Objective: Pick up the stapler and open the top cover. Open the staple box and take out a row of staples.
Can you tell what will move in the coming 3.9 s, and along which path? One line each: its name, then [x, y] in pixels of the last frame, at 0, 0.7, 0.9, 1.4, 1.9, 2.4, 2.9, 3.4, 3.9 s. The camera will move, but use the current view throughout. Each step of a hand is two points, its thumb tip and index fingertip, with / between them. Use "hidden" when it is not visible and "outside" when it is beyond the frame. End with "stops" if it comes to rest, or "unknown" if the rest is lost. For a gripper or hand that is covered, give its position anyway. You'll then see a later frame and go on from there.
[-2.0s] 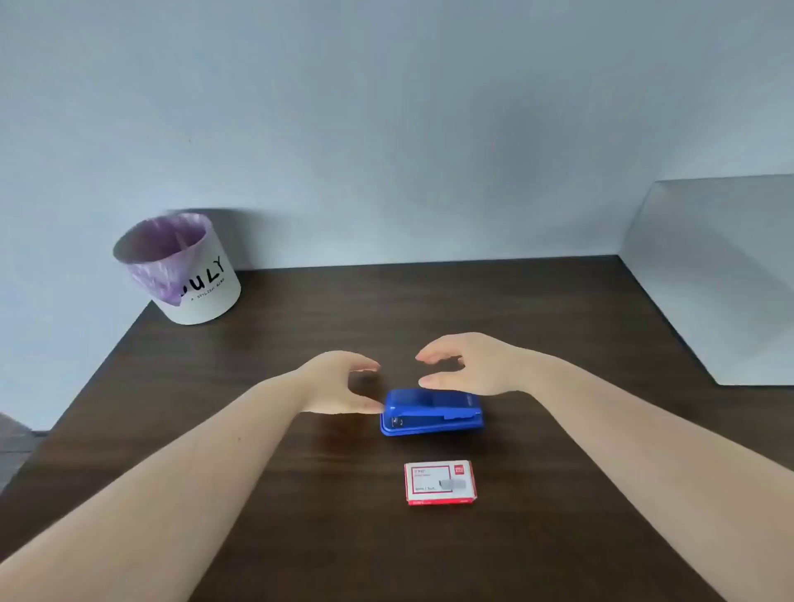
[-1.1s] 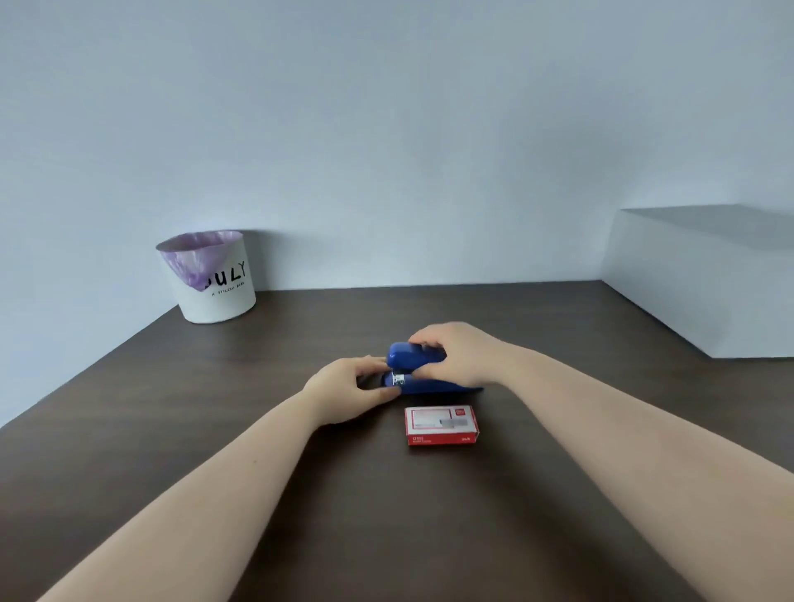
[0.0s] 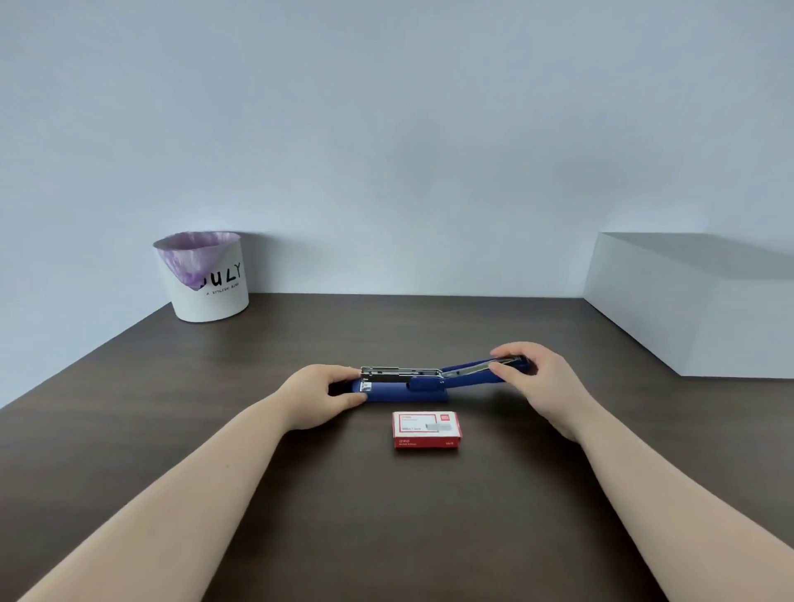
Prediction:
red and white staple box: [426, 429] [426, 429] [426, 429] [427, 427] [422, 413] [420, 402] [419, 401] [419, 404] [414, 406]
left hand: [362, 395]/[361, 369] [360, 383]/[354, 359] [352, 372]/[352, 369] [408, 450]/[409, 414] [398, 432]/[396, 403] [392, 416]/[395, 377] [388, 411]/[392, 377] [389, 413]/[392, 381] [385, 418]/[388, 389]
right hand: [494, 367]/[493, 355] [481, 374]/[482, 351] [458, 429]/[453, 398] [445, 444]/[437, 414] [453, 434]/[460, 406] [464, 432]/[465, 404] [464, 430]/[463, 406] [457, 418]/[453, 400] [471, 408]/[450, 411]

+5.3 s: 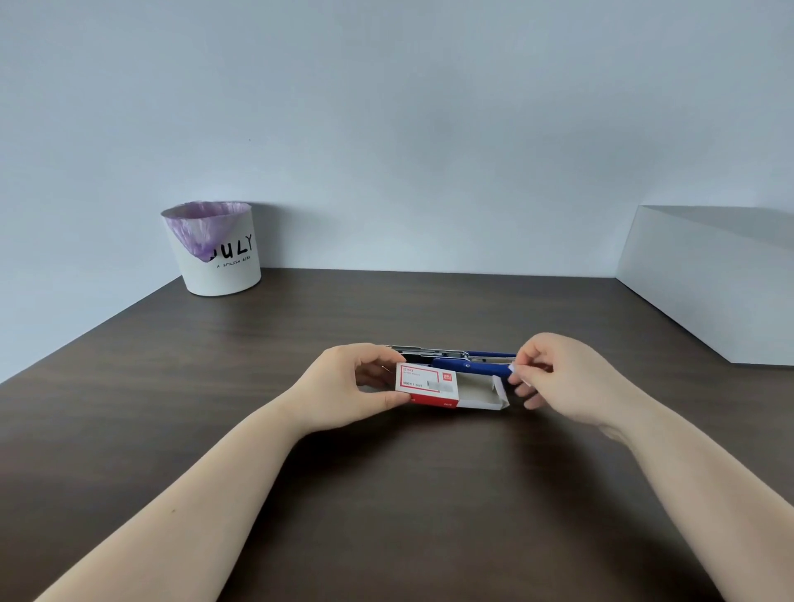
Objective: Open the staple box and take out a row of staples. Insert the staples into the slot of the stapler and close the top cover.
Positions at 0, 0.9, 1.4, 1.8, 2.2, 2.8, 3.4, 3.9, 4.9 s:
red and white staple box: [437, 386] [436, 397] [434, 403] stops
silver strip of staples: [512, 369] [470, 382] [476, 365] [468, 336] [444, 346] [429, 350] hidden hidden hidden
left hand: [407, 398]/[411, 368] [415, 413]/[418, 382] [415, 420]/[421, 388] [404, 386]/[405, 360] [373, 351]/[380, 344] [380, 367]/[388, 345] [381, 369]/[387, 350] stops
right hand: [523, 366]/[516, 372] [471, 391]/[468, 383] [482, 376]/[476, 366] [471, 338]/[465, 327] [442, 346]/[429, 336] [438, 345]/[426, 343] [465, 344]/[452, 355] [426, 344]/[409, 354] [485, 364]/[497, 331]

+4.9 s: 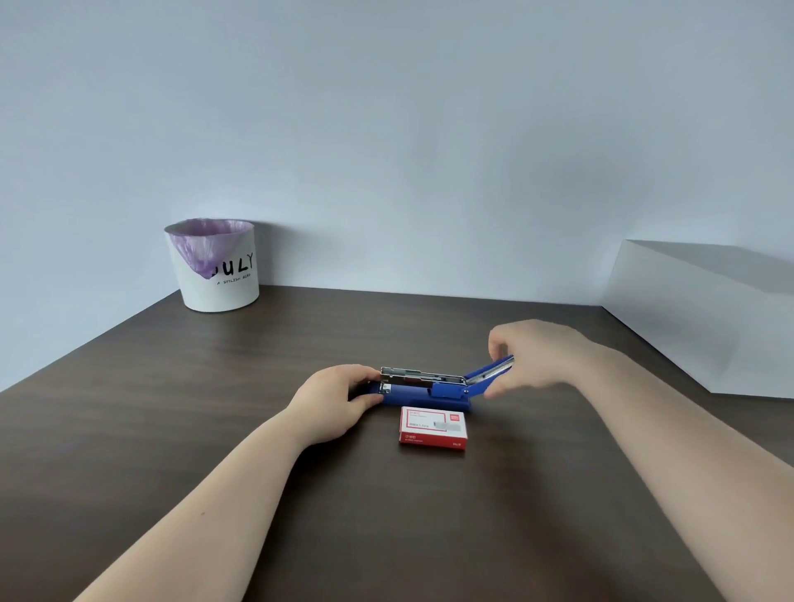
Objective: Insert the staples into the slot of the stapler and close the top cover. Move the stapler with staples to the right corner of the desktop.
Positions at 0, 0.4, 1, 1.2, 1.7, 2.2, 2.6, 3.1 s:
blue stapler: [434, 389] [433, 384] [423, 380] [428, 379] [548, 361] [631, 340] [625, 321] [621, 314]
left hand: [379, 391]/[385, 376] [378, 392]/[383, 374] [380, 388]/[377, 371] [386, 380]/[381, 370] [506, 330]/[504, 341] [578, 345]/[574, 354] stops
right hand: [482, 389]/[493, 357] [429, 345]/[420, 296] [456, 389]/[451, 371] [460, 384]/[462, 374] [558, 372]/[570, 378] [632, 351]/[652, 361] [622, 330]/[634, 334] [635, 332]/[635, 323]

